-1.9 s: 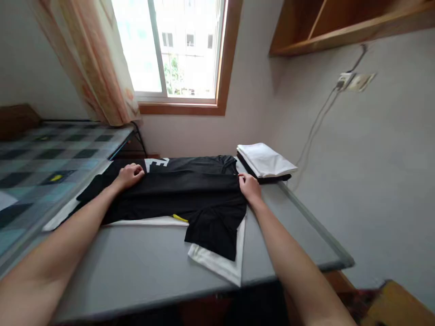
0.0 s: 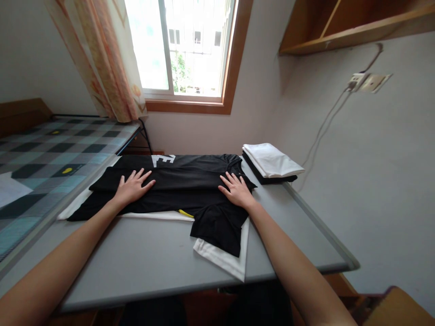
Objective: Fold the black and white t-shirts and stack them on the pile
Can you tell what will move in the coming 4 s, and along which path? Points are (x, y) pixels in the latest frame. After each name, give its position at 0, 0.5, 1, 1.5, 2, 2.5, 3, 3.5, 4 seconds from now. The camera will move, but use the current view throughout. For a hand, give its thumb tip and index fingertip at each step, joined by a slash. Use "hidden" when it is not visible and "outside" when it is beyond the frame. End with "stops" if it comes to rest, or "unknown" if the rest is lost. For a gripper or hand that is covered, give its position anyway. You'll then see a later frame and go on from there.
left hand: (154, 181)/(150, 171) (133, 179)/(126, 172) (148, 183)/(145, 174) stops
right hand: (219, 187)/(221, 177) (232, 181)/(234, 173) (237, 182)/(237, 179) (233, 183)/(235, 175) (219, 188)/(221, 177) (224, 187)/(224, 178) (228, 185)/(230, 176) stops

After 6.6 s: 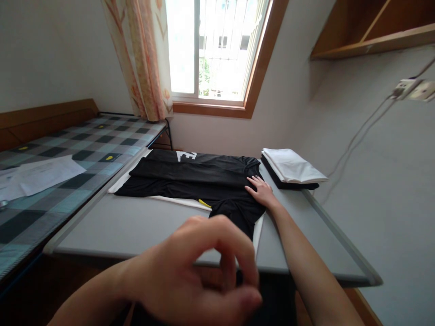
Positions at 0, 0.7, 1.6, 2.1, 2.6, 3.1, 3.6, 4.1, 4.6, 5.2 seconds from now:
left hand: (256, 322)/(252, 294) (173, 184)/(178, 180) (144, 177)/(149, 176) (134, 173)/(141, 173) (116, 170)/(126, 171) (133, 185)/(136, 183) (157, 177)/(157, 178) (157, 176)/(157, 176) (182, 182)/(184, 176) (181, 184)/(183, 177)
right hand: (246, 187)/(247, 178) (248, 190)/(245, 176) (261, 187)/(258, 186) (262, 184)/(258, 184) (273, 191)/(269, 190) (264, 200)/(262, 203) (261, 194)/(261, 197) (260, 194)/(261, 196) (267, 190)/(267, 193) (263, 190)/(260, 192)

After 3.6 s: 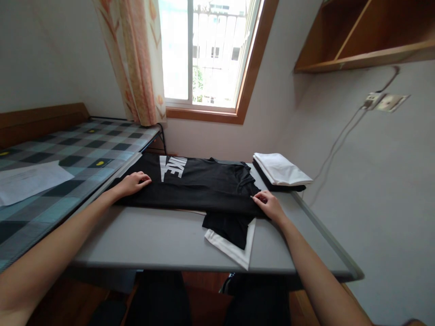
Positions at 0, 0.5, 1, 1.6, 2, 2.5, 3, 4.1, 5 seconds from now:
left hand: (151, 182)/(150, 183) (150, 181)/(151, 181) (176, 186)/(178, 181) (176, 189)/(177, 182) (175, 189)/(177, 182) (172, 186)/(175, 178) (175, 191)/(178, 186) stops
right hand: (253, 197)/(254, 200) (252, 197)/(254, 199) (259, 192)/(259, 195) (255, 193)/(252, 195) (215, 189)/(212, 185) (224, 184)/(220, 184) (220, 192)/(217, 189) stops

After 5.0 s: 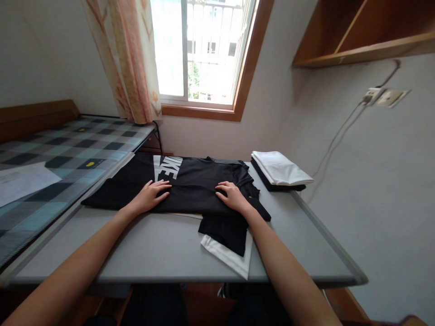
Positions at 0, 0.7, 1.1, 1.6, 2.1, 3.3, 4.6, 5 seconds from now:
right hand: (217, 194)/(215, 189) (217, 193)/(214, 189) (218, 191)/(216, 188) (230, 167)/(230, 165) (231, 164)/(233, 161) unknown

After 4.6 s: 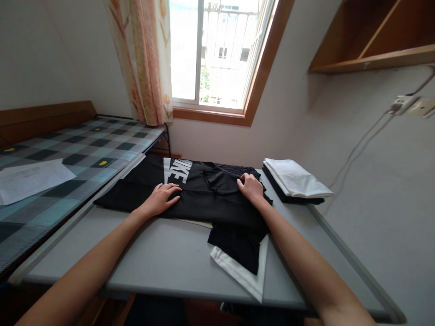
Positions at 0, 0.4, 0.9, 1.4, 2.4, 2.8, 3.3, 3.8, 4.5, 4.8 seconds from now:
left hand: (179, 197)/(181, 192) (179, 197)/(181, 192) (180, 197)/(181, 192) (179, 197)/(182, 192) (179, 197)/(181, 192) (180, 196)/(182, 191) (179, 197)/(182, 191) (179, 191)/(179, 179) (162, 184)/(164, 176) (163, 185)/(165, 178)
right hand: (238, 180)/(240, 179) (248, 177)/(252, 170) (249, 180)/(248, 172) (214, 181)/(216, 175) (232, 173)/(232, 168) (235, 173)/(235, 169) (217, 170)/(216, 164) (209, 182)/(206, 181) (253, 197)/(248, 192) (255, 199)/(251, 193)

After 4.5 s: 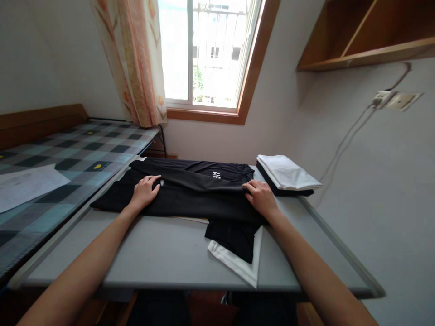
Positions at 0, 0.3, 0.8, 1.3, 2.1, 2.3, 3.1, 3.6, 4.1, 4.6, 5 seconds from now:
left hand: (158, 184)/(160, 177) (159, 185)/(161, 178) (148, 175)/(154, 174) (144, 174)/(147, 176) (122, 186)/(124, 185) (116, 193)/(120, 192) (127, 197)/(136, 193) (194, 202)/(201, 201) (200, 201)/(202, 202) (190, 199)/(192, 190) (190, 198)/(190, 186)
right hand: (246, 192)/(241, 188) (249, 194)/(245, 189) (248, 193)/(244, 192) (248, 194)/(244, 194) (256, 194)/(252, 193) (258, 194)/(254, 194) (260, 200)/(255, 198) (258, 201)/(254, 202) (258, 201)/(255, 203) (254, 187)/(250, 187) (217, 193)/(217, 183)

